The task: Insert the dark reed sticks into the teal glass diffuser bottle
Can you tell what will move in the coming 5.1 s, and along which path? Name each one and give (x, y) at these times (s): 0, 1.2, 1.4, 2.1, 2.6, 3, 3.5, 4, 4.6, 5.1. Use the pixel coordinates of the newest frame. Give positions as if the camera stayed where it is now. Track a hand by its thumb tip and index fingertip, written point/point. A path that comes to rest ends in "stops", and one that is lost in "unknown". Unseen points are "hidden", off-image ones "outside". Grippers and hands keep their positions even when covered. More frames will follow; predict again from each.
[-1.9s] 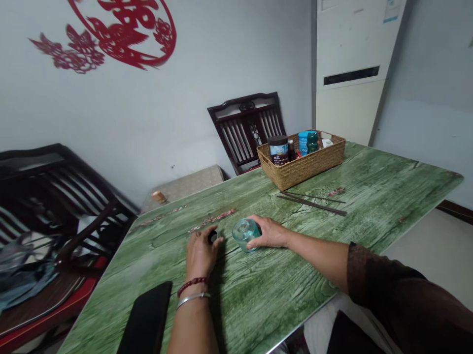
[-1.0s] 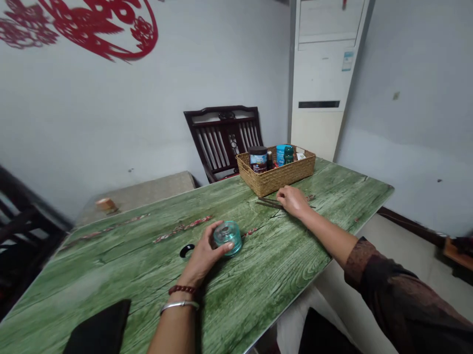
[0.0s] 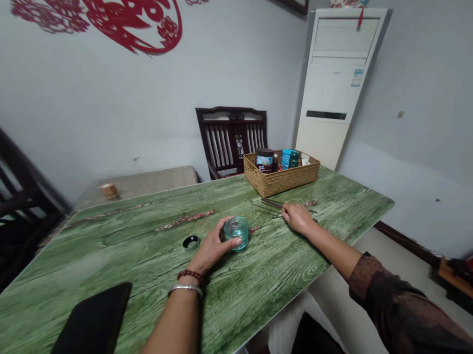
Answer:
dark reed stick: hidden hidden hidden hidden hidden hidden (280, 207) (287, 181) (242, 190) (214, 205)
right hand: (285, 212)/(283, 214) (233, 209)/(237, 204) (259, 196)/(259, 197) (285, 211)/(283, 212) (286, 211)/(285, 210) (281, 213)/(284, 215) (287, 211)/(286, 214) (283, 184)/(284, 182) (237, 197)/(243, 197) (261, 198)/(257, 200)

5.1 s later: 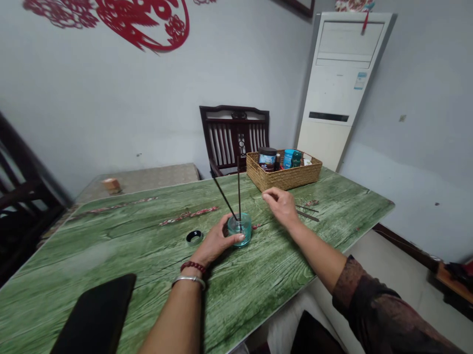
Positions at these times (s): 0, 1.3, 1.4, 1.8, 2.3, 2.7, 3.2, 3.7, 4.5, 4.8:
dark reed stick: hidden hidden hidden hidden (284, 202) (274, 165) (241, 188) (220, 196) stops
right hand: (264, 195)/(260, 197) (289, 210)/(289, 211) (289, 210)/(288, 211) (284, 213)/(286, 213) (286, 202)/(284, 202) (268, 169)/(272, 170) (238, 196)/(241, 194) (283, 187)/(279, 189) (289, 210)/(286, 208) (289, 210)/(287, 208)

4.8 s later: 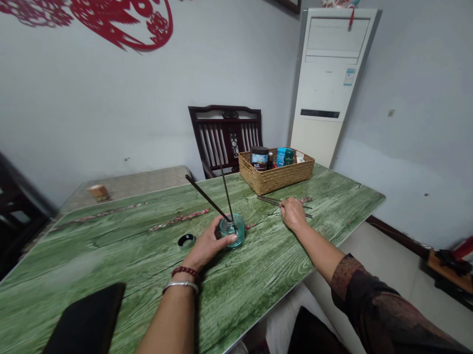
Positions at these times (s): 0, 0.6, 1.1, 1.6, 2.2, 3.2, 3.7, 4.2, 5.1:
dark reed stick: hidden hidden (274, 199) (235, 184) (213, 195) stops
dark reed stick: hidden hidden hidden hidden hidden hidden (277, 205) (269, 168) (227, 189)
right hand: (283, 208)/(281, 207) (283, 210)/(282, 208) (277, 200)/(274, 199) (234, 177)/(238, 175) (232, 200)/(233, 198) (281, 208)/(283, 207) (280, 206)/(278, 207) (263, 175)/(265, 171) (243, 201)/(241, 198)

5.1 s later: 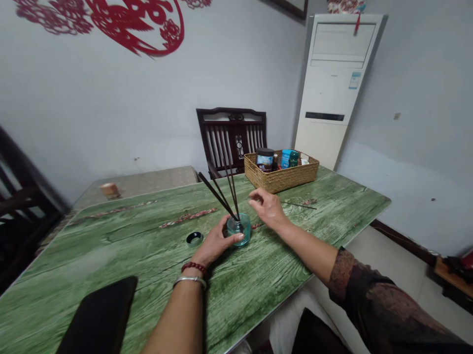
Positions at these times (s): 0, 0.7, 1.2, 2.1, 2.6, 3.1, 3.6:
teal glass diffuser bottle: (239, 230) (239, 230) (239, 230) (239, 231) (236, 226) (226, 201) (230, 199)
dark reed stick: (299, 206) (285, 207) (278, 171) (240, 187) hidden hidden hidden
bunch of dark reed sticks: hidden hidden hidden hidden (221, 194) (211, 173) (216, 170)
left hand: (244, 235)/(239, 218) (244, 234)/(239, 219) (244, 234)/(239, 219) (245, 235)/(240, 218) (242, 228)/(233, 213) (229, 203)/(220, 192) (204, 200)/(188, 191)
right hand: (249, 201)/(247, 198) (291, 204)/(290, 207) (274, 181)/(275, 177) (239, 208)/(241, 206) (258, 208)/(254, 207) (254, 214)/(250, 213) (253, 205)/(255, 202)

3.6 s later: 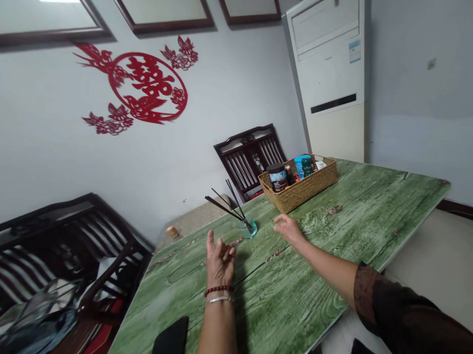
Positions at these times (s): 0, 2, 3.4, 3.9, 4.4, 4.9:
teal glass diffuser bottle: (250, 228) hidden (267, 251) stops
round bottle cap with hole: (226, 273) (226, 273) (260, 239) (260, 240) stops
bunch of dark reed sticks: (231, 205) (243, 208) (316, 228) stops
right hand: (272, 229)/(274, 225) (246, 225)/(245, 228) (294, 233)/(294, 224) (264, 265)/(262, 241) (263, 269)/(260, 245) (262, 269)/(261, 243)

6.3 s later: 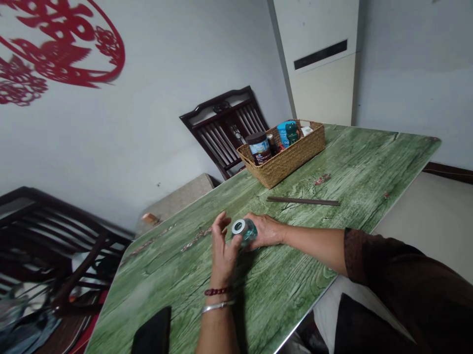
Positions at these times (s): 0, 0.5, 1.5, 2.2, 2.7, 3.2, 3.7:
left hand: (240, 231)/(226, 214) (247, 228)/(228, 215) (209, 241)/(204, 241) (222, 260)/(220, 275) (231, 260)/(221, 281) (222, 255)/(217, 275) (232, 236)/(224, 216)
right hand: (246, 253)/(242, 225) (246, 251)/(243, 226) (235, 235)/(242, 211) (256, 230)/(273, 233) (256, 231)/(269, 235) (252, 230)/(265, 229) (242, 252)/(237, 222)

